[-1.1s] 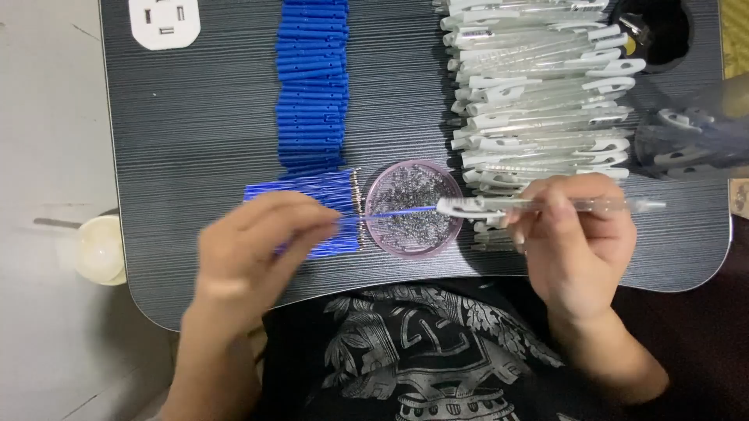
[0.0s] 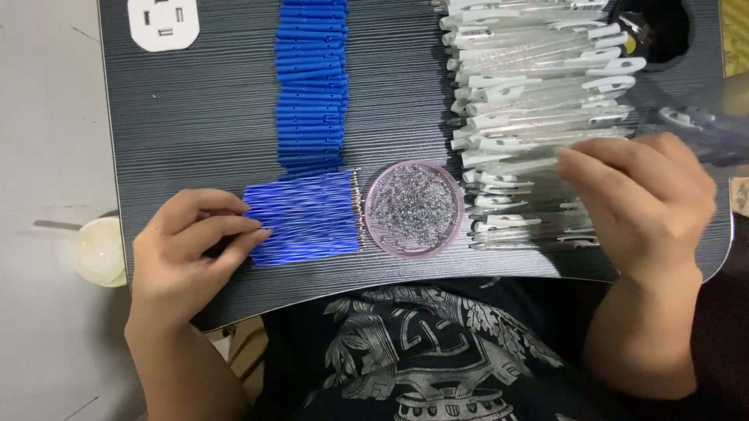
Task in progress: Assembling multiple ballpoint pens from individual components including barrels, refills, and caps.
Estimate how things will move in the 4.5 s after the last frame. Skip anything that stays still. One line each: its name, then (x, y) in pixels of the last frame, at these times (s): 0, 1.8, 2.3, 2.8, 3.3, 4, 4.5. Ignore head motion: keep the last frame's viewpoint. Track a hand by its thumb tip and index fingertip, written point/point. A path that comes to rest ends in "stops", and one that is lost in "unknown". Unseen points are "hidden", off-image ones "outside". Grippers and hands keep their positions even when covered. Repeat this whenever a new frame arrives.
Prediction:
clear pen barrel with white clip: hidden hidden hidden hidden (515, 208) (472, 246) (596, 181)
blue plastic pen plunger: hidden hidden hidden hidden (444, 230) (397, 237) (245, 220)
thin blue ink refill: hidden hidden hidden hidden (536, 202) (501, 250) (359, 206)
left hand: (263, 224)/(256, 229) (226, 202)/(231, 151) (230, 200)/(231, 147) (222, 202)/(243, 173) (408, 247)/(414, 239) (340, 225)/(355, 232) (179, 219)/(196, 235)

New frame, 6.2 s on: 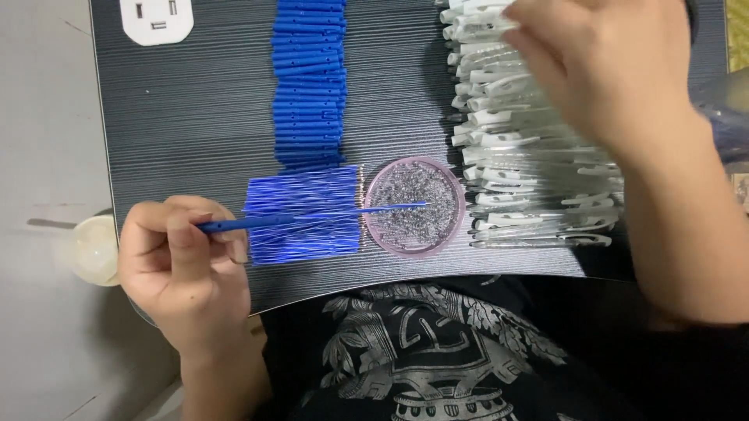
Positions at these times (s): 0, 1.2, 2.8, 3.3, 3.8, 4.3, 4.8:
blue plastic pen plunger: (246, 223) (269, 122) hidden hidden hidden hidden hidden
clear pen barrel with white clip: hidden hidden hidden hidden hidden (536, 317) (503, 314)
blue plastic pen plunger: hidden hidden hidden hidden hidden (412, 322) (392, 319)
thin blue ink refill: hidden hidden hidden hidden hidden (579, 317) (540, 314)
left hand: (182, 215)/(199, 232) (236, 132)/(219, 130) (285, 221)/(299, 210) (273, 243)/(291, 233) (297, 247)/(312, 236) (368, 304)/(383, 297) (354, 330)/(360, 312)

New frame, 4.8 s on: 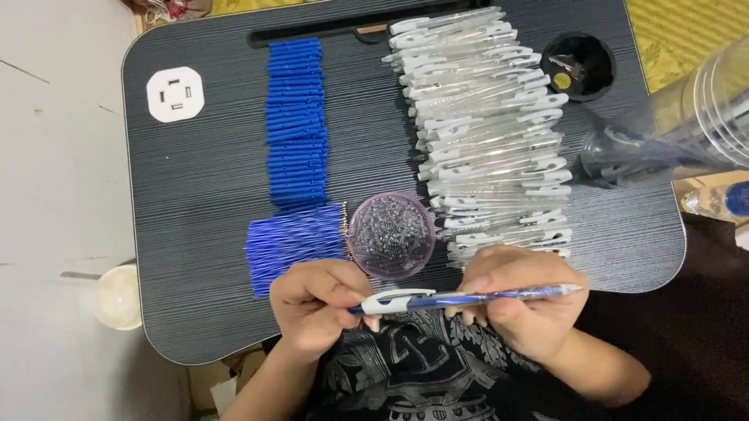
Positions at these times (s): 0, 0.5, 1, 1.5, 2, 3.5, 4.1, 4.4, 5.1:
clear pen barrel with white clip: (470, 298) (462, 282) (512, 212) (530, 209) (540, 205) (484, 236) (500, 229) stops
blue plastic pen plunger: (386, 305) (383, 267) (308, 246) (322, 150) (324, 138) hidden hidden hidden hidden
thin blue ink refill: (497, 296) (487, 287) (524, 210) (543, 207) (552, 203) (353, 236) (320, 237) hidden hidden
left hand: (358, 317)/(363, 303) (337, 257)/(346, 260) (261, 247)/(265, 252) (303, 167)/(294, 162) (306, 142)/(304, 142) (308, 248)/(310, 241) (280, 244)/(284, 239) (276, 242)/(282, 237) (325, 246)/(326, 247)
right hand: (497, 303)/(472, 289) (490, 289)/(473, 279) (544, 197)/(529, 203) (562, 198)/(543, 206) (571, 196)/(556, 206) (488, 240)/(476, 240) (501, 229)/(494, 231) stops

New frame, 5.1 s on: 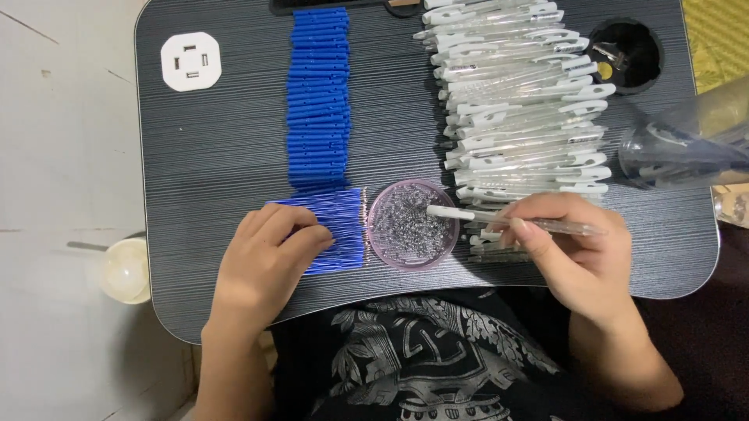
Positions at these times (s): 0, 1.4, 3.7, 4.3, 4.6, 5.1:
clear pen barrel with white clip: (515, 221) (666, 147) hidden hidden hidden hidden
clear pen barrel with white clip: hidden hidden (634, 264) (480, 264) (460, 288) (579, 204)
blue plastic pen plunger: hidden hidden hidden (407, 280) (381, 273) (260, 229)
thin blue ink refill: hidden hidden (677, 278) (504, 260) (491, 294) (363, 211)
left hand: (321, 239)/(322, 241) (311, 241)/(315, 233) (377, 290)/(371, 247) (380, 296)/(380, 287) (339, 263)/(349, 262) (209, 231)/(221, 237)
right hand: (517, 223)/(508, 224) (677, 151)/(697, 144) (706, 308)/(652, 294) (536, 249)/(501, 255) (508, 302)/(477, 291) (644, 190)/(610, 201)

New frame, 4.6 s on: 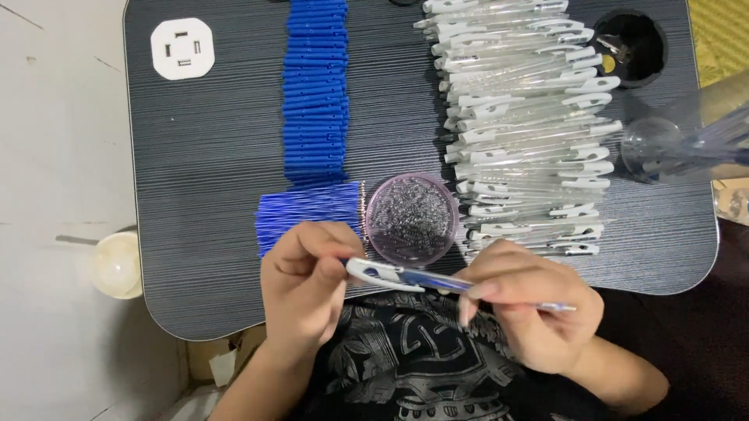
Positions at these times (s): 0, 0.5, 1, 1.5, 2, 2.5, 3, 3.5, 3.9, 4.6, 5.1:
clear pen barrel with white clip: (461, 287) (583, 202) (539, 224) (539, 222) (537, 222) (553, 218) (579, 211) (623, 189) (572, 216) (535, 222) hidden
blue plastic pen plunger: (380, 271) (255, 225) (292, 236) (294, 239) (321, 242) (299, 190) (309, 122) (313, 120) hidden hidden hidden
thin blue ink refill: (491, 292) (361, 207) (360, 214) (361, 217) (384, 220) (379, 187) (380, 188) (380, 188) (380, 188) (380, 191) (382, 199)
left hand: (337, 261)/(348, 260) (202, 228)/(215, 234) (252, 245)/(247, 249) (256, 243)/(247, 250) (283, 251)/(275, 258) (262, 214)/(256, 207) (281, 123)/(278, 123) (290, 126)/(289, 120) (355, 195)/(356, 189) (358, 189)/(350, 194) (342, 194)/(344, 199)
right hand: (510, 301)/(479, 290) (649, 188)/(614, 198) (570, 216)/(551, 224) (571, 215)/(557, 222) (569, 213)/(555, 221) (589, 213)/(576, 214) (616, 202)/(602, 208) (714, 198)/(661, 192) (576, 225)/(583, 230) (531, 231)/(530, 219) (436, 244)/(439, 226)

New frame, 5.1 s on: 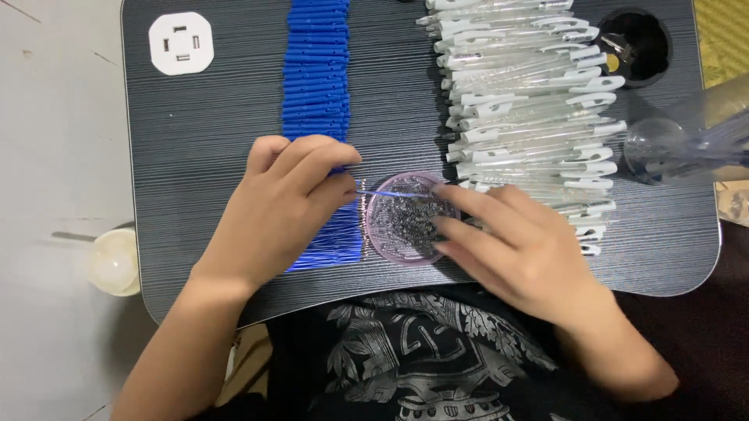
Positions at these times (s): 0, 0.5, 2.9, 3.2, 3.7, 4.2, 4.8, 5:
thin blue ink refill: (384, 193) (313, 216) hidden hidden hidden hidden hidden hidden
clear pen barrel with white clip: hidden hidden hidden (456, 304) (441, 329) (473, 303) hidden hidden
blue plastic pen plunger: hidden hidden hidden (532, 323) (463, 310) (409, 300) (307, 126) (307, 117)
thin blue ink refill: hidden hidden hidden (427, 295) hidden hidden (487, 256) (489, 252)
left hand: (344, 187)/(346, 193) (289, 228)/(284, 232) (328, 256)/(322, 252) (369, 285)/(367, 276) (407, 354)/(401, 344) (392, 299)/(382, 300) (284, 125)/(280, 127) (288, 115)/(284, 115)

